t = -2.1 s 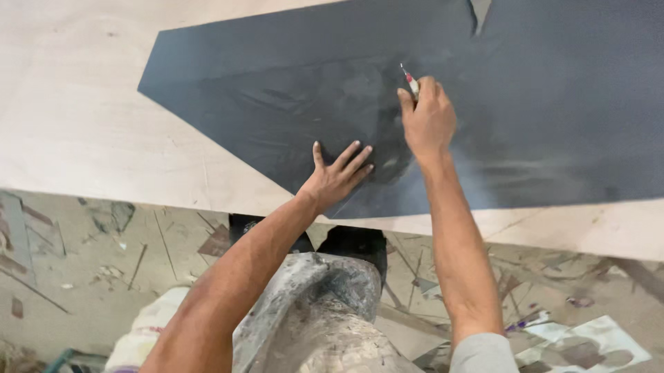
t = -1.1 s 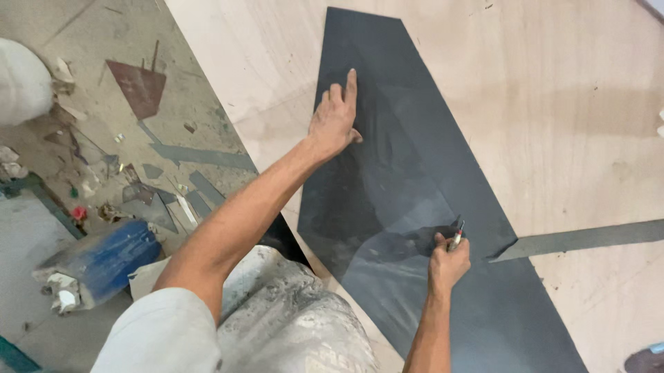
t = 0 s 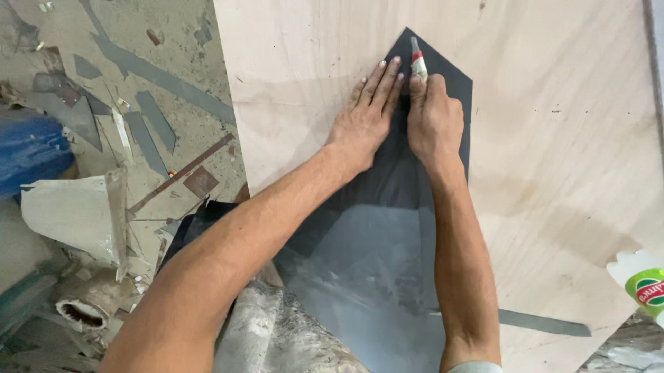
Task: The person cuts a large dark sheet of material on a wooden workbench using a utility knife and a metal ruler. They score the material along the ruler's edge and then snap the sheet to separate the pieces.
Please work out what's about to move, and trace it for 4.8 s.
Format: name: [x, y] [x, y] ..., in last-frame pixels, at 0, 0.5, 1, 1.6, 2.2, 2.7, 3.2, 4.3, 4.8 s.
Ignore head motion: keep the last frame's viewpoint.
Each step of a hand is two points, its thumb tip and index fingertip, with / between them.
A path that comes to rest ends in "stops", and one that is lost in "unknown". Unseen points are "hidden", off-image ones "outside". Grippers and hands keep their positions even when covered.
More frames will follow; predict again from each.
utility knife with white and red handle: [418, 64] [419, 58] [414, 66] [420, 181] [429, 156] [428, 146] [416, 143] [418, 155] [416, 258]
left hand: [367, 150]/[400, 73] [366, 139]/[402, 78] [362, 146]/[399, 78] [367, 131]/[401, 73] [371, 132]/[406, 78] [373, 190]/[404, 144] [368, 192]/[402, 145] [368, 188]/[405, 144] [371, 212]/[397, 150]
right hand: [416, 80]/[423, 97] [413, 71]/[427, 87] [405, 85]/[422, 98] [415, 190]/[428, 203] [412, 162]/[433, 176] [414, 155]/[431, 165] [410, 156]/[423, 167] [413, 163]/[425, 176] [409, 260]/[420, 273]

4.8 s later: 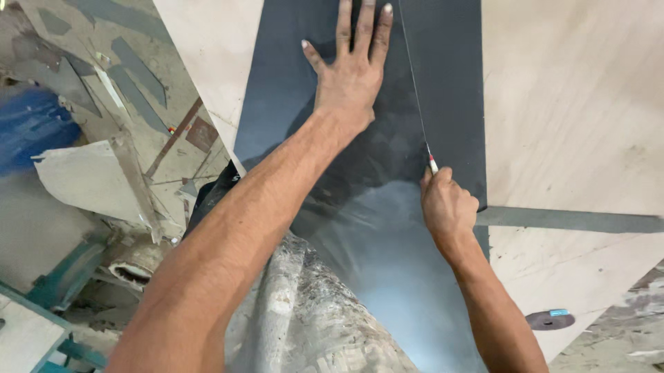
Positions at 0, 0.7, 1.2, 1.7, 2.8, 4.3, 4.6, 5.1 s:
utility knife with white and red handle: [433, 165] [513, 228] [439, 118] [441, 109] [432, 125] [433, 133] [432, 188] [446, 203]
grey offcut strip: [571, 220] [587, 259] [565, 258] stops
left hand: [368, 112]/[385, 9] [362, 107]/[373, 30] [365, 107]/[378, 24] [393, 175]/[403, 105] [393, 168]/[406, 87] [393, 165]/[404, 87] [389, 171]/[396, 93] [383, 161]/[389, 88]
right hand: [424, 169]/[439, 183] [508, 213]/[508, 218] [416, 123]/[442, 132] [418, 117]/[445, 127] [425, 143]/[441, 154] [425, 141]/[441, 154] [425, 191]/[439, 203] [432, 204]/[447, 220]

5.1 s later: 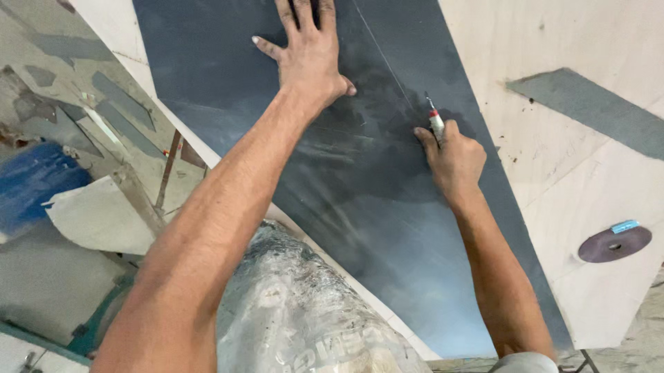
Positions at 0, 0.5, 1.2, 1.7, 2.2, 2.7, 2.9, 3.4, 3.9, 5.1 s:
utility knife with white and red handle: [436, 121] [431, 107] [419, 116] [442, 159] [435, 114] [429, 111] [425, 118] [416, 120] [400, 179] [376, 135]
left hand: [349, 92]/outside [400, 108]/[349, 22] [396, 113]/[349, 30] [391, 114]/[350, 37] [396, 112]/[346, 26] [396, 113]/[343, 23] [393, 115]/[341, 27] [331, 97]/[381, 107] [321, 72]/[388, 113] [320, 74]/[383, 119]
right hand: [420, 128]/[443, 142] [414, 117]/[441, 127] [418, 129]/[437, 140] [440, 166]/[455, 178] [416, 124]/[441, 137] [409, 117]/[429, 134] [409, 120]/[423, 137] [406, 121]/[414, 143] [397, 161]/[379, 157] [373, 129]/[351, 133]

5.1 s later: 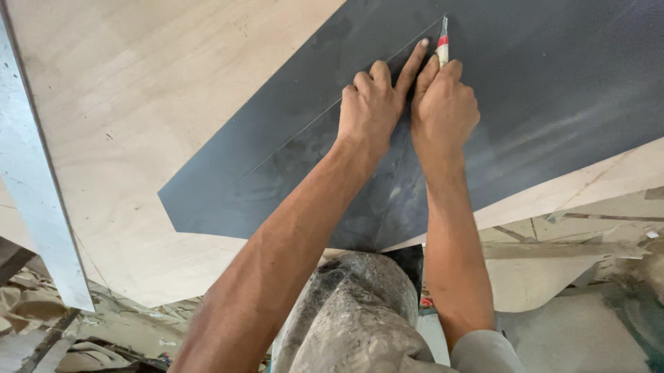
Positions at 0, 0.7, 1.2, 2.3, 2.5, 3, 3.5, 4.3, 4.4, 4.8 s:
utility knife with white and red handle: [443, 49] [428, 93] [444, 54] [435, 74] [427, 93] [440, 57] [443, 54] [435, 50] [435, 52] [441, 52]
left hand: [370, 117]/[421, 43] [374, 109]/[421, 46] [365, 125]/[416, 46] [378, 113]/[420, 52] [382, 106]/[422, 44] [365, 126]/[418, 50] [367, 117]/[420, 49] [361, 128]/[413, 46] [360, 128]/[412, 46] [365, 123]/[419, 45]
right hand: [431, 58]/[436, 84] [413, 99]/[422, 118] [434, 63]/[436, 87] [419, 82]/[428, 105] [414, 102]/[419, 122] [430, 66]/[429, 94] [432, 64]/[440, 87] [427, 62]/[428, 87] [426, 62]/[428, 86] [429, 61]/[434, 88]

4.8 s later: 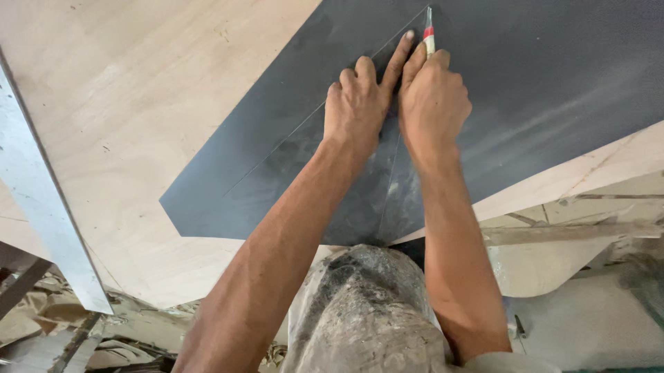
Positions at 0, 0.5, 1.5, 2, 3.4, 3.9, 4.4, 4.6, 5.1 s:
utility knife with white and red handle: [430, 39] [409, 130] [388, 161] hidden [403, 176] [400, 143] [442, 15] outside outside
large dark sheet: [477, 104] [477, 104] [477, 104] [477, 104] [369, 166] [376, 192] [418, 185] [415, 172] [406, 136]
dark triangular sheet piece: [322, 166] [322, 166] [301, 195] hidden [604, 42] stops
left hand: [358, 117]/[406, 34] [365, 102]/[409, 29] [315, 195]/[268, 169] [245, 209]/[228, 205] [293, 278]/[279, 269] [296, 303]/[282, 299] [291, 318]/[269, 320] [300, 321]/[275, 328] [326, 315]/[317, 310]
right hand: [418, 50]/[425, 76] [398, 135]/[409, 153] [372, 160]/[376, 161] unknown

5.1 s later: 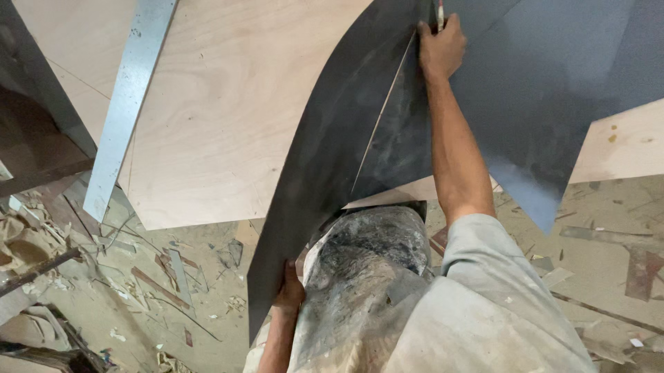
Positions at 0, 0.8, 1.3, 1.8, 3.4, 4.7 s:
utility knife with white and red handle: [441, 15] [443, 11] [436, 5] [442, 17] [499, 114] [407, 172]
large dark sheet: [394, 104] [399, 104] [406, 93] [407, 78] [373, 74] [373, 74]
long metal ruler: [127, 104] [127, 104] [127, 104] [127, 104] hidden [164, 63]
left hand: [290, 256]/[284, 250] [303, 267]/[298, 266] [313, 268]/[302, 262] [220, 184]/[199, 189] [292, 133]/[270, 131] [192, 96]/[157, 57]
right hand: [418, 13]/[440, 19] [421, 11]/[441, 19] [419, 11]/[439, 9] [425, 18]/[436, 25] [485, 100]/[499, 76] [396, 161]/[405, 159]

